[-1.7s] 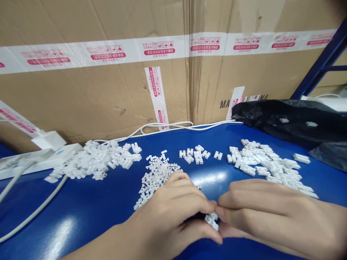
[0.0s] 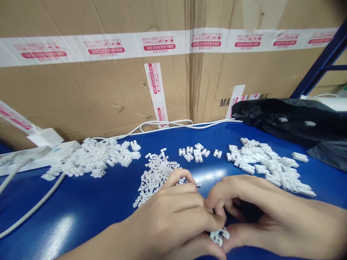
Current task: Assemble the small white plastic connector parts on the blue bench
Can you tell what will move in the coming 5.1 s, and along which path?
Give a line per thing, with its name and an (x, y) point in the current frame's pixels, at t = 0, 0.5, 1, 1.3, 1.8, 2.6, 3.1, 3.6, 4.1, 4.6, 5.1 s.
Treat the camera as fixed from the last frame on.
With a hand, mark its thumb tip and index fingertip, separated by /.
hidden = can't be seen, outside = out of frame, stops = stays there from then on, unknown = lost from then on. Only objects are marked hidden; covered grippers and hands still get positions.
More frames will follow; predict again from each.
white plastic connector with levers: (217, 237) (225, 249) (224, 249) (224, 245) (229, 244) (232, 253) (231, 253) (233, 254) (231, 252) (214, 206) (203, 198)
left hand: (233, 251)/(223, 234) outside/(232, 246) outside/(245, 242) outside/(244, 237) (229, 246)/(222, 235) (228, 242)/(220, 244) (228, 244)/(218, 249) (228, 244)/(206, 255) (219, 235)/(213, 248) (225, 229)/(227, 211) (209, 206)/(210, 212)
right hand: (222, 245)/(207, 215) (223, 258)/(230, 235) outside/(238, 240) (220, 257)/(243, 239) (227, 257)/(235, 255) outside outside outside outside (218, 207)/(235, 218) (218, 204)/(217, 213)

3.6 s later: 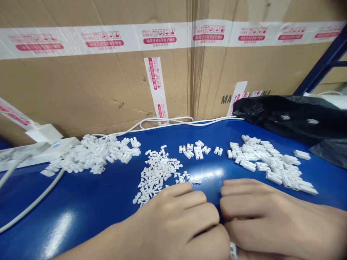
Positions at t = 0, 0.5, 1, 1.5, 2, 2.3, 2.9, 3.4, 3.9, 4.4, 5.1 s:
white plastic connector with levers: (233, 251) (232, 249) (214, 202) (203, 195) hidden hidden hidden hidden hidden hidden hidden
white plastic connector housing: (199, 155) (199, 155) (199, 155) (199, 155) (199, 155) (199, 155) (207, 174) (207, 183) (202, 194) (194, 181) (182, 160)
left hand: (228, 240)/(206, 251) (220, 232)/(213, 245) (226, 225)/(228, 208) (210, 203)/(210, 208) (146, 173)/(149, 179) (136, 154)/(130, 161) (192, 179)/(189, 185) (190, 176)/(189, 183) (186, 176)/(199, 179) (178, 169)/(189, 157) (157, 154)/(165, 148)
right hand: outside outside/(236, 257) (219, 204)/(235, 215) (219, 201)/(217, 210) (220, 205)/(215, 215) (218, 193)/(209, 200) (219, 184)/(200, 184) (216, 193)/(202, 184) (213, 202)/(192, 195) (194, 189)/(187, 176) (192, 151)/(190, 151)

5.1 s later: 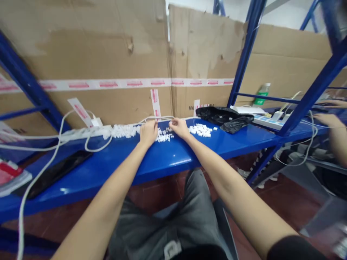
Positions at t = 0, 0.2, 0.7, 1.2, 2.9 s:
left hand: (158, 127)/(161, 126) (152, 123)/(154, 120) (162, 124)/(162, 123) (165, 129)/(166, 127) (163, 130)/(164, 129)
right hand: (171, 127)/(170, 127) (168, 127)/(168, 127) (166, 128)/(166, 128) (163, 133)/(167, 131) (163, 132)/(167, 132)

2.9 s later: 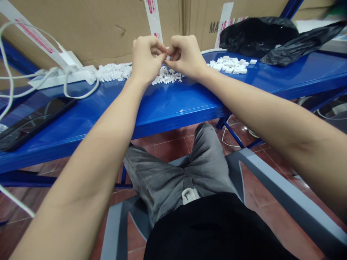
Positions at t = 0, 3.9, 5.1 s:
right hand: (167, 62)/(174, 60) (170, 61)/(169, 65) (166, 57)/(166, 61)

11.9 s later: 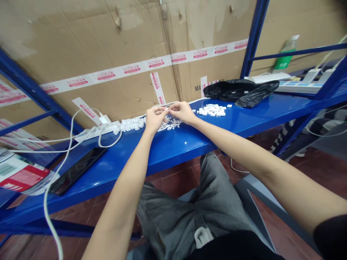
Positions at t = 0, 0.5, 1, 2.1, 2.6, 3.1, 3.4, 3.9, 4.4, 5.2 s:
right hand: (168, 112)/(168, 113) (169, 113)/(167, 114) (167, 112)/(167, 113) (168, 110)/(165, 113) (169, 111)/(168, 116) (167, 123)/(170, 125) (166, 121)/(169, 124) (167, 125)/(167, 126) (170, 118)/(170, 120) (167, 114)/(170, 117)

